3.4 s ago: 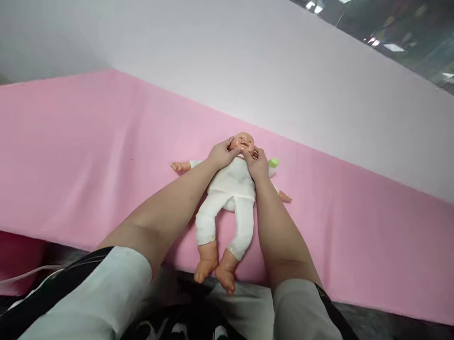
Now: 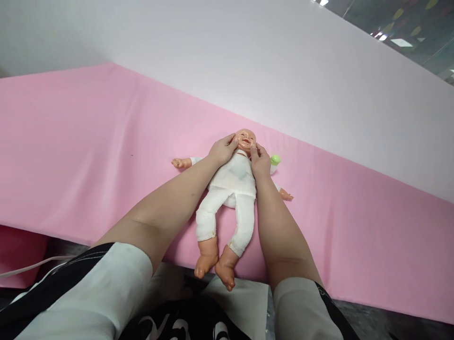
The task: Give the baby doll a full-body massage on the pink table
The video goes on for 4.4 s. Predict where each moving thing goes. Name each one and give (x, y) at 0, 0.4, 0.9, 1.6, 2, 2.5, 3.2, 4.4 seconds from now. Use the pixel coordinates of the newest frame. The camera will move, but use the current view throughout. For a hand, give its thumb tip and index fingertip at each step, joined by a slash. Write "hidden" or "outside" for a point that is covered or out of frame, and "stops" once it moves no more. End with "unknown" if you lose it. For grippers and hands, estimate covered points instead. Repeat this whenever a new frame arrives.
left hand: (240, 141)/(239, 136) (243, 147)/(240, 136) (235, 136)/(237, 143) (274, 145)/(272, 154) (273, 146)/(270, 154) (236, 147)/(249, 150) (210, 131)/(233, 136) (224, 136)/(251, 145)
right hand: (251, 146)/(253, 143) (245, 149)/(254, 146) (254, 150)/(254, 147) (265, 169)/(272, 154) (265, 170)/(270, 155) (263, 163)/(264, 153) (202, 201)/(207, 160) (213, 184)/(225, 150)

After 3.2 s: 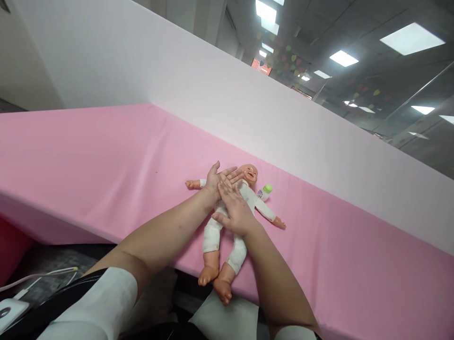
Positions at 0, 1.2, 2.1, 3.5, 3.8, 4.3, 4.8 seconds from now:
left hand: (221, 162)/(237, 166) (231, 166)/(251, 175) (223, 161)/(242, 168) (228, 164)/(246, 171) (227, 162)/(245, 168) (223, 160)/(242, 167) (235, 169)/(240, 175)
right hand: (211, 214)/(217, 183) (219, 202)/(231, 176) (207, 214)/(220, 180) (212, 210)/(225, 179) (218, 202)/(229, 178) (212, 211)/(222, 180) (236, 195)/(237, 185)

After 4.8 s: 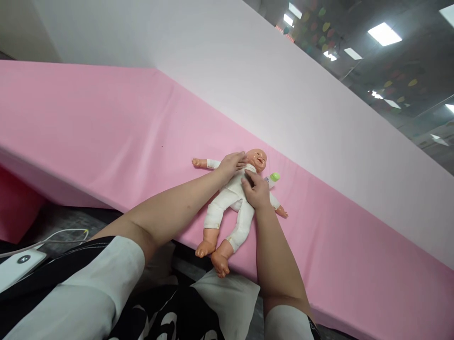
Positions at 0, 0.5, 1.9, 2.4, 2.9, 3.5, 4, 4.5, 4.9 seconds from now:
left hand: (244, 152)/(249, 159) (244, 174)/(246, 173) (238, 168)/(234, 170) (237, 168)/(234, 169) (251, 202)/(256, 201) (243, 182)/(248, 180) (239, 170)/(243, 169) (240, 172)/(242, 172) (250, 214)/(256, 216)
right hand: (243, 179)/(244, 169) (248, 186)/(244, 178) (225, 206)/(225, 185) (229, 203)/(233, 180) (259, 186)/(255, 187) (258, 186)/(253, 184) (216, 220)/(214, 198) (251, 186)/(253, 176) (259, 186)/(256, 183)

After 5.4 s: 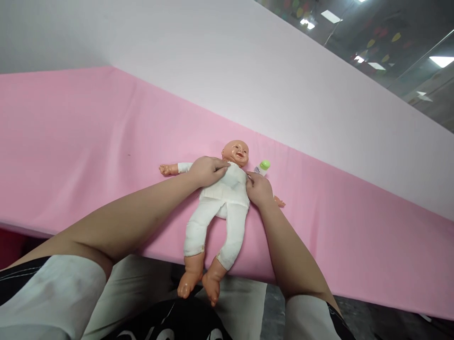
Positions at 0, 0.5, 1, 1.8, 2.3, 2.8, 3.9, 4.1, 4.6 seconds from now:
left hand: (227, 169)/(229, 170) (223, 164)/(221, 171) (223, 165)/(221, 170) (243, 220)/(252, 215) (230, 175)/(234, 167) (218, 166)/(219, 171) (189, 163)/(186, 153) (187, 163)/(179, 155) (184, 155)/(184, 143)
right hand: (249, 180)/(244, 174) (205, 226)/(198, 207) (222, 195)/(220, 178) (250, 179)/(245, 179) (250, 179)/(243, 173) (202, 231)/(192, 212) (273, 194)/(270, 187) (275, 201)/(270, 189) (273, 197)/(275, 190)

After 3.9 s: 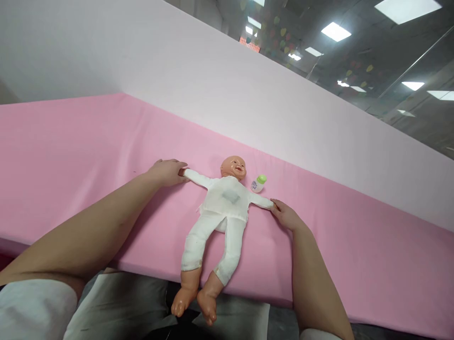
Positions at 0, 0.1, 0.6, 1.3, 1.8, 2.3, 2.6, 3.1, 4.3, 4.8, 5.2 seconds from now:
left hand: (190, 178)/(188, 169) (188, 178)/(181, 170) (186, 170)/(187, 160) (185, 165)/(185, 163) (184, 164)/(186, 163) (188, 168)/(185, 165) (188, 164)/(185, 165) (188, 168)/(187, 164) stops
right hand: (270, 207)/(268, 200) (273, 214)/(268, 202) (271, 210)/(273, 203) (276, 202)/(276, 199) (278, 196)/(277, 197) (275, 201)/(278, 201) (277, 196)/(278, 201) (276, 200)/(277, 196) (275, 200)/(278, 200) (277, 197)/(277, 198) (275, 201)/(278, 199)

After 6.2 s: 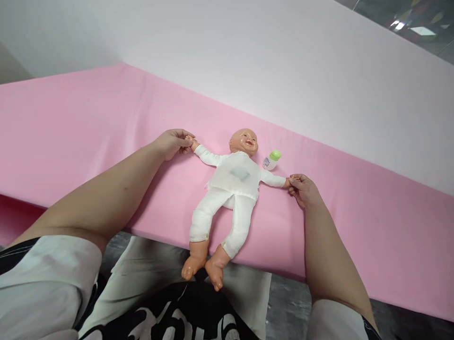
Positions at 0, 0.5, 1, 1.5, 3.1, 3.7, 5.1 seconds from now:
left hand: (195, 145)/(194, 139) (194, 140)/(193, 140) (196, 144)/(194, 140) (193, 139)/(195, 138) (212, 148)/(209, 137) (217, 158)/(217, 151) (219, 163)/(220, 154)
right hand: (288, 179)/(292, 178) (291, 174)/(290, 178) (288, 178)/(293, 180) (291, 175)/(289, 176) (275, 176)/(284, 169) (266, 180)/(272, 166) (266, 179)/(272, 166)

